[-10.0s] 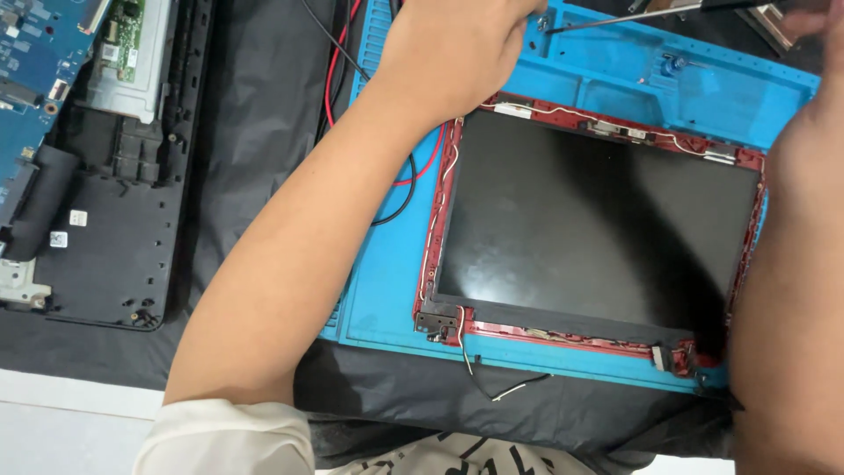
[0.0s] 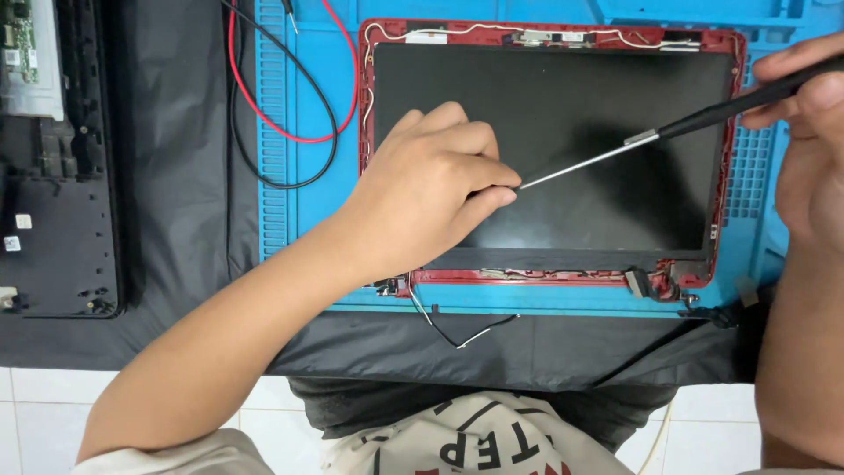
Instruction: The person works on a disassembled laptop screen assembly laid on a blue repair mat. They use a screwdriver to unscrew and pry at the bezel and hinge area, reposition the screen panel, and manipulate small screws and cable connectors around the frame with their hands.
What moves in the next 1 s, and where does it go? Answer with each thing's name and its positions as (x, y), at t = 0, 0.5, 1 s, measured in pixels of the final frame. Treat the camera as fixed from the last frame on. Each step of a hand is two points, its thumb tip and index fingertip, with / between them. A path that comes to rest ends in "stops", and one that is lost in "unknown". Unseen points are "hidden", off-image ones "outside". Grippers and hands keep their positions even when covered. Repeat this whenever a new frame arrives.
black-handled screwdriver: (666, 132) (676, 123) (686, 114)
small silver screw: (517, 189) (513, 178) (510, 169)
left hand: (506, 203)/(507, 192) (505, 200)/(499, 190) (500, 192)/(500, 174)

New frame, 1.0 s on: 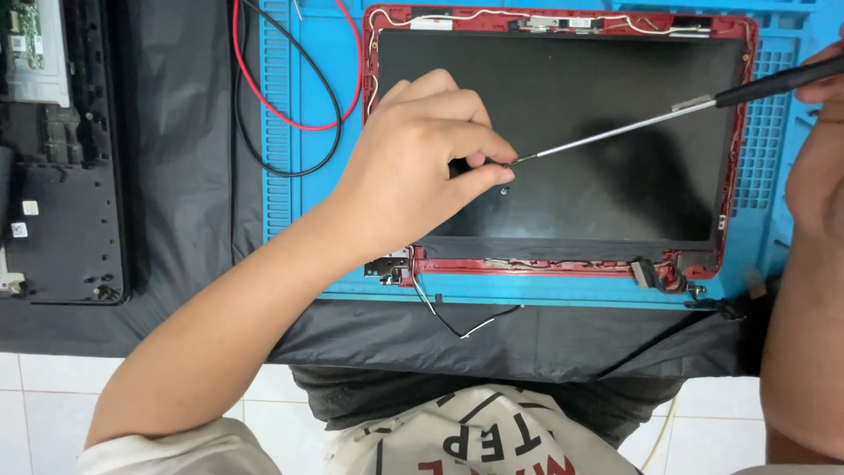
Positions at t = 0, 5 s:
metal laptop hinge: (388, 268) (397, 251)
left hand: (503, 182)/(503, 164) (384, 267)/(389, 245)

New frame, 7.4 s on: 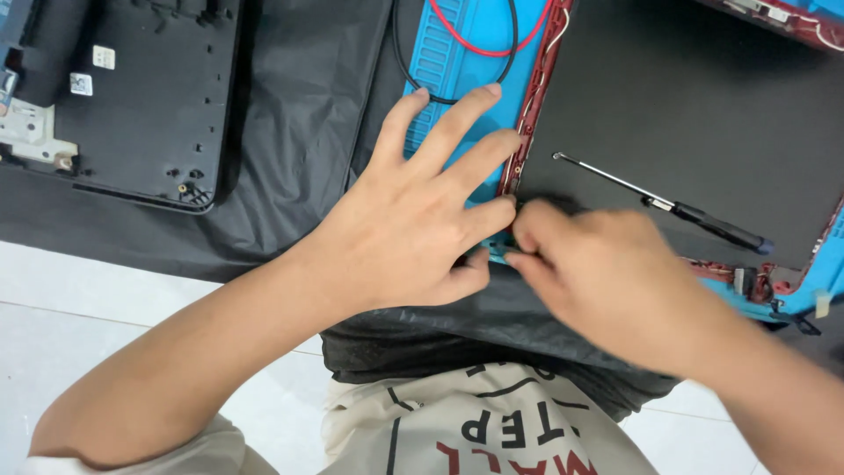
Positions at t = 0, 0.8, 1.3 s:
black-handled screwdriver: (666, 206) (669, 210) (718, 213)
small silver screw: (557, 156) (557, 156) (636, 118)
left hand: (479, 254)/(480, 219) (484, 248)/(517, 210) (694, 221)/(689, 202)
right hand: (516, 263)/(539, 246) (687, 243)/(712, 206) (731, 239)/(741, 216)

